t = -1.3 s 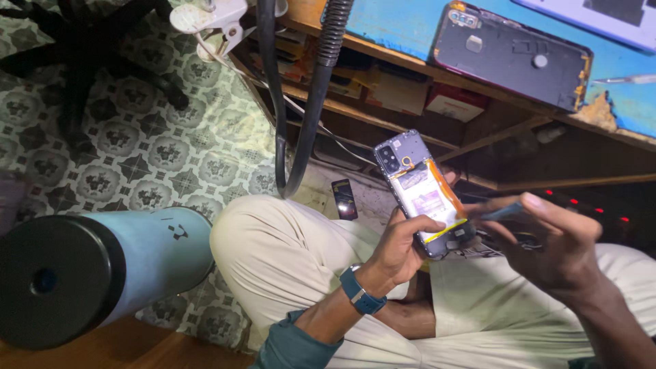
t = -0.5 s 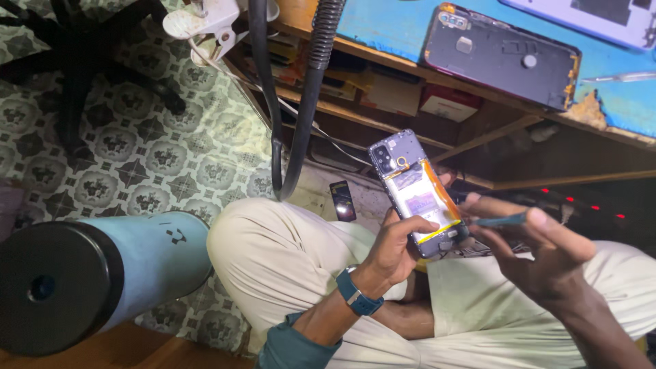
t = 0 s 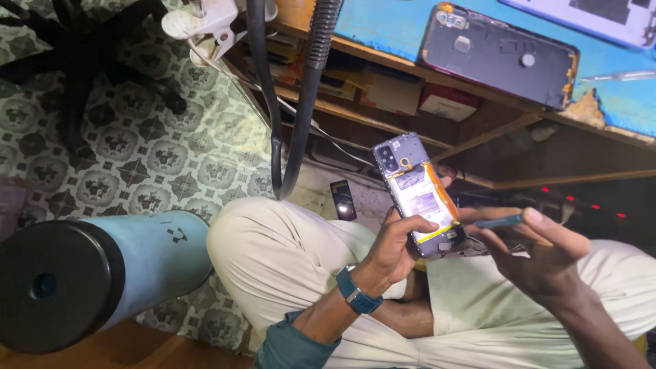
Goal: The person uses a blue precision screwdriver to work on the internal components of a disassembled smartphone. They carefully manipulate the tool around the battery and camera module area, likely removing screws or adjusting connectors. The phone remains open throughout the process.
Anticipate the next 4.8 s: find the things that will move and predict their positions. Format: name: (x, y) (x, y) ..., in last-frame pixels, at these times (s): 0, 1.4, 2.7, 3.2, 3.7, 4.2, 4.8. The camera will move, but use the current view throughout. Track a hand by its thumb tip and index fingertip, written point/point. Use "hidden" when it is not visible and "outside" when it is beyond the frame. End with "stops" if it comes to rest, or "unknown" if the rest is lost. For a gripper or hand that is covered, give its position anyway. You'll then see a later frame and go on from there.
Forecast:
open smartphone with exposed battery: (420, 196) (419, 194) (491, 249) (523, 194) (435, 150) (507, 193) (505, 190)
blue precision screwdriver: (496, 221) (468, 276) (581, 198) outside (562, 113) outside (615, 93)
left hand: (430, 227)/(443, 180) (440, 227)/(448, 172) (474, 219)/(504, 188) (499, 145)/(529, 105) (385, 109)/(455, 71) (474, 143)/(546, 153) (474, 143)/(536, 165)
right hand: (509, 216)/(486, 210) (458, 258)/(461, 239) (537, 204)/(524, 182) outside (560, 130)/(563, 98) outside (572, 117)/outside

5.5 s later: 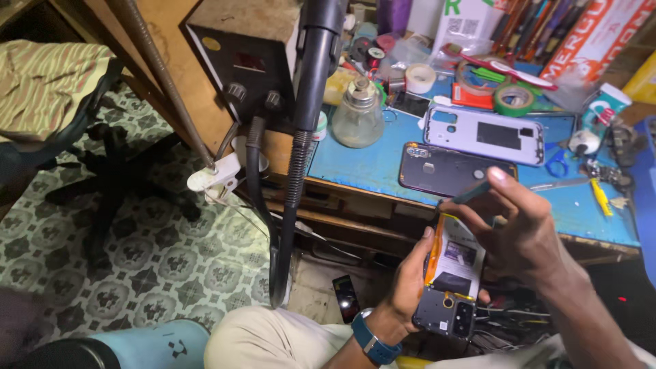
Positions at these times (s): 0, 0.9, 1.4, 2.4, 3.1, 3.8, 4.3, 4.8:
open smartphone with exposed battery: (452, 271) (453, 272) (454, 275) (452, 285) (450, 294) (463, 309) (458, 313) (448, 320)
blue precision screwdriver: (470, 194) (462, 200) (462, 199) (528, 234) (539, 219) (518, 226) (497, 235) (465, 238)
left hand: (425, 231)/(467, 253) (424, 230)/(467, 241) (426, 230)/(465, 250) (427, 244)/(467, 236) (411, 230)/(427, 236) (445, 257)/(454, 242) (450, 271)/(452, 239) (440, 272)/(446, 263)
right hand: (457, 222)/(483, 183) (451, 220)/(478, 187) (451, 220)/(478, 184) (507, 237)/(522, 211) (518, 236)/(523, 216) (495, 235)/(563, 206) (478, 244)/(540, 219) (441, 246)/(490, 223)

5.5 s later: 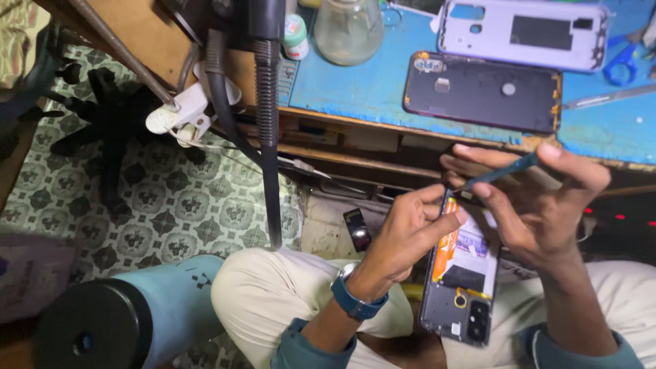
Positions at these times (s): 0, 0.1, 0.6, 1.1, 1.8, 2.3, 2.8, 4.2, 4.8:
open smartphone with exposed battery: (463, 270) (465, 267) (450, 270) (445, 272) (457, 268) (460, 266) (451, 270) (467, 260) (465, 251)
blue precision screwdriver: (497, 174) (498, 179) (479, 174) (484, 181) (486, 172) (481, 184) (483, 185) (502, 176) (542, 154)
left hand: (458, 215)/(468, 202) (451, 203)/(464, 201) (437, 192)/(457, 200) (435, 198)/(454, 209) (446, 199)/(459, 209) (451, 204)/(464, 209) (449, 208)/(461, 214) (448, 198)/(468, 194) (442, 194)/(464, 174)
right hand: (477, 185)/(539, 159) (479, 185)/(541, 154) (460, 193)/(515, 157) (460, 195)/(520, 162) (467, 190)/(523, 155) (471, 199)/(514, 167) (473, 201)/(526, 171) (476, 190)/(537, 155) (507, 172)/(601, 132)

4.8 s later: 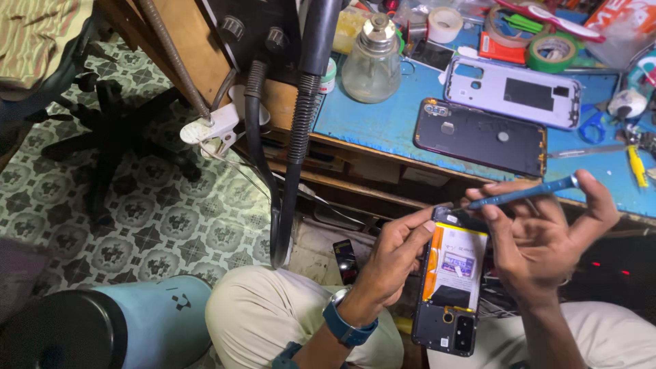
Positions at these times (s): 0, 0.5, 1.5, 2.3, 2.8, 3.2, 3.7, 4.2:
blue precision screwdriver: (521, 194) (512, 194) (522, 192) (508, 194) (504, 197) (500, 200) (498, 198) (484, 216)
left hand: (433, 224)/(453, 208) (435, 224)/(454, 208) (436, 225)/(453, 207) (434, 222)/(450, 218) stops
right hand: (491, 208)/(568, 179) (485, 205)/(560, 179) (492, 203)/(575, 180) (480, 205)/(556, 180) (473, 206)/(552, 184) (471, 208)/(545, 186) (469, 208)/(542, 186) (459, 222)/(524, 211)

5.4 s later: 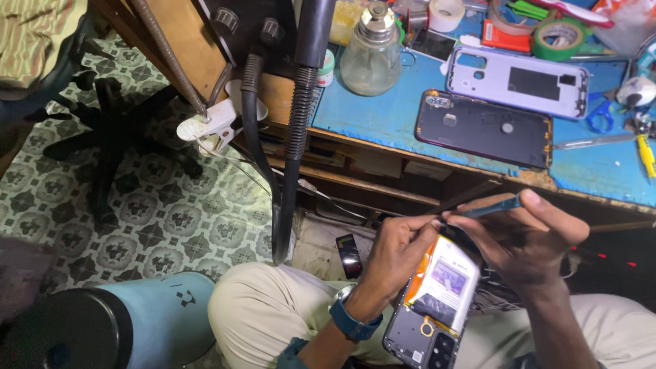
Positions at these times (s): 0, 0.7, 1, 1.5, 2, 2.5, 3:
open smartphone with exposed battery: (435, 299) (422, 303) (425, 302) (422, 304) (423, 303) (415, 299) (430, 289)
blue precision screwdriver: (489, 209) (473, 217) (480, 212) (477, 218) (474, 215) (467, 214) outside
left hand: (437, 225)/(451, 234) (436, 225)/(446, 238) (436, 226)/(444, 241) (435, 224)/(435, 249) (434, 226)/(436, 248) (427, 221)/(434, 243) (428, 213)/(439, 230)
right hand: (460, 220)/(520, 189) (509, 202)/(465, 208) (471, 220)/(510, 183) (458, 232)/(509, 208) (453, 231)/(513, 207) (448, 229)/(504, 204) (642, 182)/outside

